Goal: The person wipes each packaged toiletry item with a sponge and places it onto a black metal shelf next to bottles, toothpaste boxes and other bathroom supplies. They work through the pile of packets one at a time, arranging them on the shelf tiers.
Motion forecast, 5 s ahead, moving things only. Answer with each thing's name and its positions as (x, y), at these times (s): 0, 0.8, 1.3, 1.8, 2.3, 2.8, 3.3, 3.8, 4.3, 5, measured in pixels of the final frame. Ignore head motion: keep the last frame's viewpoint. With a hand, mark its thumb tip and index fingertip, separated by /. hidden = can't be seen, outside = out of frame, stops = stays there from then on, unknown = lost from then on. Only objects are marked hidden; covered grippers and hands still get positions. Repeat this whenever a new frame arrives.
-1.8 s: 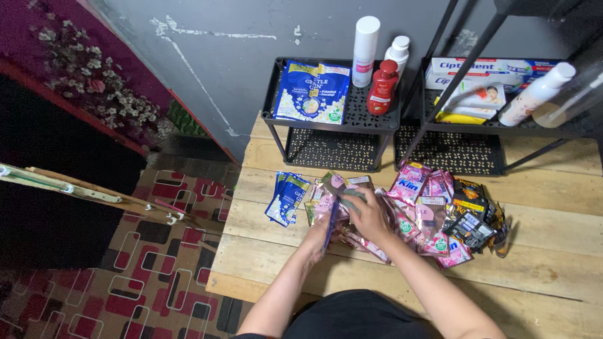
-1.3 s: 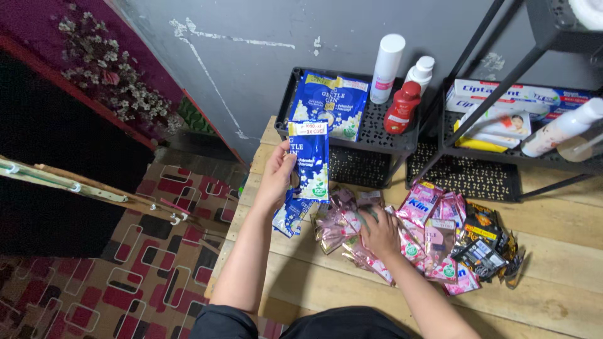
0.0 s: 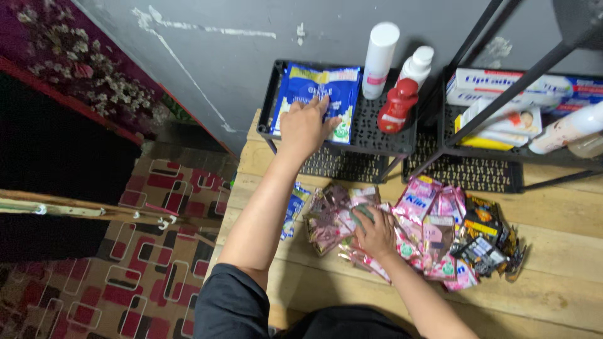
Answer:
grey-green sponge: (363, 214) (364, 210) (363, 206) (336, 230) (346, 214) (344, 224) (351, 213) (334, 231) (331, 236) (352, 186)
blue detergent sachet with gold top label: (295, 209) (291, 203) (296, 210) (342, 233) (333, 242) (343, 229) (345, 234) (337, 227) (338, 228) (339, 233)
left hand: (338, 122)/(326, 96) (294, 215)/(274, 191) (296, 212)/(292, 188) (321, 221)/(342, 220) (318, 220)/(346, 222) (315, 211)/(349, 213) (328, 219)/(349, 219) (337, 222)/(350, 230) (333, 222)/(345, 228) (333, 221)/(343, 216)
right hand: (355, 223)/(352, 207) (357, 220)/(354, 203) (358, 210)/(357, 194) (338, 238)/(322, 237) (345, 226)/(333, 219) (344, 232)/(331, 228) (355, 225)/(339, 219) (336, 246)/(323, 241) (333, 253)/(324, 243) (352, 201)/(340, 194)

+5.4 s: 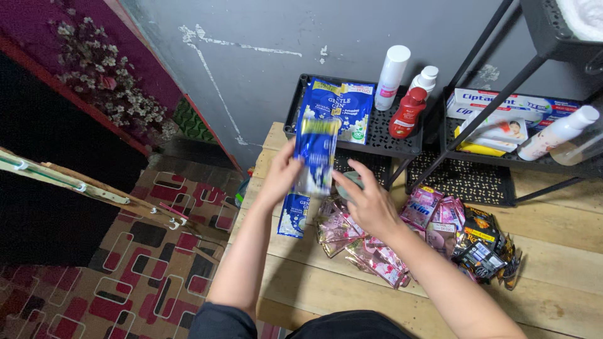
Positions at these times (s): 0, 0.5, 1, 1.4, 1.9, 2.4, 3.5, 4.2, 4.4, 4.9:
grey-green sponge: (349, 184) hidden hidden hidden (327, 198) (341, 232) (345, 232) (365, 210) (334, 250) (333, 254)
blue detergent sachet with gold top label: (317, 156) (321, 111) (325, 113) (323, 110) stops
blue detergent sachet with gold top label: (294, 214) (294, 214) (294, 214) (294, 214) (294, 214) (300, 210) (304, 214) (345, 244) (347, 233) (355, 237)
left hand: (302, 158)/(306, 136) (309, 105)/(305, 72) (307, 113)/(312, 92) (310, 119)/(308, 107) (304, 210)/(293, 191) (307, 223)/(287, 199) (303, 217)/(305, 203) (318, 222)/(353, 229) (315, 217)/(348, 224) (321, 220)/(352, 227)
right hand: (352, 199)/(336, 173) (336, 173)/(321, 136) (329, 175)/(320, 141) (330, 173)/(321, 139) (332, 210)/(324, 175) (341, 251)/(331, 228) (342, 238)/(339, 221) (365, 228)/(357, 214) (339, 262)/(329, 258) (339, 265)/(328, 262)

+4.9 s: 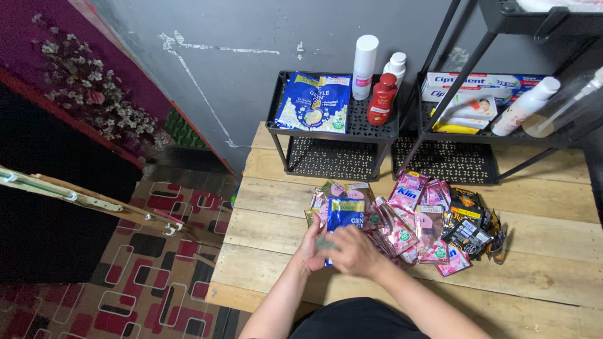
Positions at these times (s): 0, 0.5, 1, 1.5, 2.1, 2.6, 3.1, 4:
grey-green sponge: (325, 244) (327, 248) (327, 245) (318, 248) (355, 166) (345, 161) (353, 187) (365, 230)
blue detergent sachet with gold top label: (344, 224) (337, 226) (336, 225) (337, 222) (321, 178) (305, 112) (307, 111) (302, 104)
left hand: (312, 213)/(343, 217) (319, 214)/(345, 221) (339, 223)/(347, 226) (340, 228)/(349, 233) (307, 173)/(307, 152) (290, 111)/(291, 87) (284, 115)/(288, 89) (330, 213)/(337, 201)
right hand: (332, 254)/(321, 252) (334, 260)/(324, 254) (329, 250)/(323, 250) (323, 253)/(316, 248) (356, 175)/(352, 153) (351, 171)/(345, 137) (351, 174)/(345, 140) (366, 239)/(364, 206)

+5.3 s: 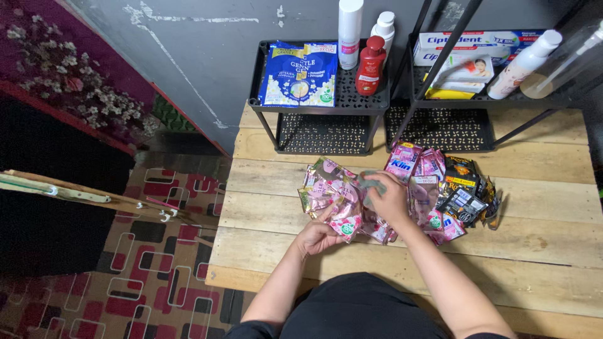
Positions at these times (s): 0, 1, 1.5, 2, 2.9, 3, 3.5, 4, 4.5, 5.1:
grey-green sponge: (371, 188) (332, 222) (340, 220) (341, 210) (378, 182) (349, 209) (363, 187) (366, 176) (371, 184) (357, 189)
left hand: (332, 231)/(341, 200) (328, 201)/(358, 209) (319, 194)/(352, 195) (327, 197)/(352, 202) (335, 203)/(359, 205) (337, 203)/(358, 206) (340, 208)/(345, 195) (339, 204)/(344, 191) (339, 199)/(346, 187) (322, 200)/(347, 202)
right hand: (370, 187)/(366, 176) (339, 233)/(331, 228) (346, 231)/(338, 224) (344, 222)/(336, 216) (379, 192)/(373, 181) (355, 214)/(349, 206) (367, 198)/(359, 189) (364, 186)/(357, 176) (372, 188)/(368, 176) (356, 196)/(351, 185)

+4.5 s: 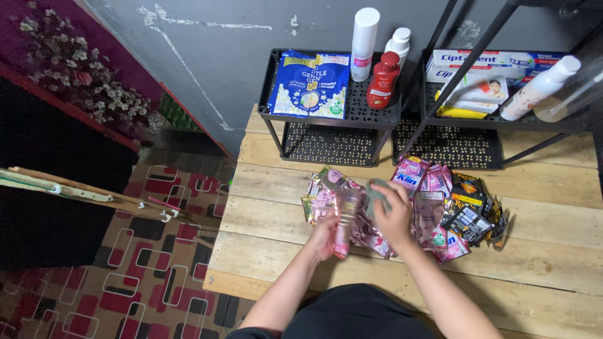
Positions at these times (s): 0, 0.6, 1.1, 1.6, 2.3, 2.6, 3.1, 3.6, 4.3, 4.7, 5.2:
grey-green sponge: (376, 196) (361, 200) (359, 194) (364, 204) (363, 211) (362, 207) (359, 199) (355, 213) (339, 224) (346, 215) (339, 221)
pink floral sachet with white top label: (346, 223) (340, 219) (325, 200) (329, 143) stops
pink floral sachet with gold top label: (339, 183) (339, 183) (339, 183) (339, 183) (339, 183) (339, 183) (340, 185) (330, 201) (340, 224) (343, 230) (339, 224)
left hand: (342, 208)/(350, 197) (325, 209)/(350, 211) (327, 198)/(340, 200) (338, 152)/(336, 135) (338, 170)/(338, 165) (329, 199)/(318, 190) (336, 187)/(308, 171) (313, 193)/(332, 191) (317, 203)/(347, 205) (321, 206)/(353, 211) (314, 201)/(348, 207)
right hand: (377, 200)/(373, 188) (360, 207)/(356, 196) (359, 199)/(354, 188) (360, 213)/(356, 201) (360, 220)/(356, 208) (360, 217)/(355, 204) (355, 206)/(351, 193) (352, 219)/(349, 206) (346, 236)/(336, 228) (348, 225)/(340, 221) (343, 233)/(333, 225)

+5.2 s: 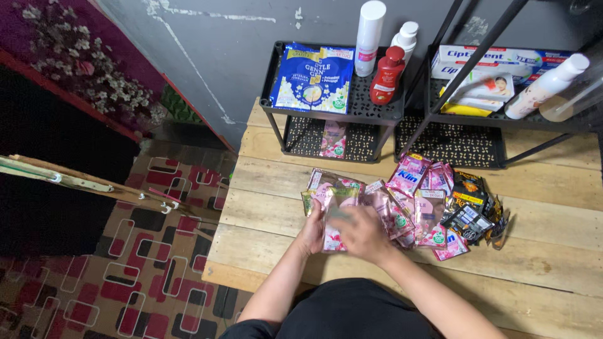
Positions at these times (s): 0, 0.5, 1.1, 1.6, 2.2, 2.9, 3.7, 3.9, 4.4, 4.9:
grey-green sponge: (339, 217) (331, 241) (326, 235) (331, 221) (358, 203) (360, 213) (360, 209) (360, 209) (356, 202) (375, 215)
pink floral sachet with gold top label: (339, 219) (339, 215) (331, 212) (330, 222) (311, 163) (302, 140) (302, 145) (304, 139) stops
left hand: (315, 196)/(349, 203) (310, 195)/(347, 202) (335, 200)/(352, 199) (334, 207)/(346, 209) (305, 153)/(299, 138) (324, 153)/(315, 144) (340, 172)/(321, 148) (341, 178)/(331, 153) (329, 200)/(313, 176) (332, 190)/(325, 167)
right hand: (342, 229)/(333, 220) (336, 242)/(326, 239) (332, 246)/(321, 239) (337, 229)/(328, 220) (354, 210)/(348, 197) (357, 221)/(352, 208) (357, 218)/(351, 205) (357, 216)/(351, 203) (353, 212)/(347, 198) (366, 214)/(375, 191)

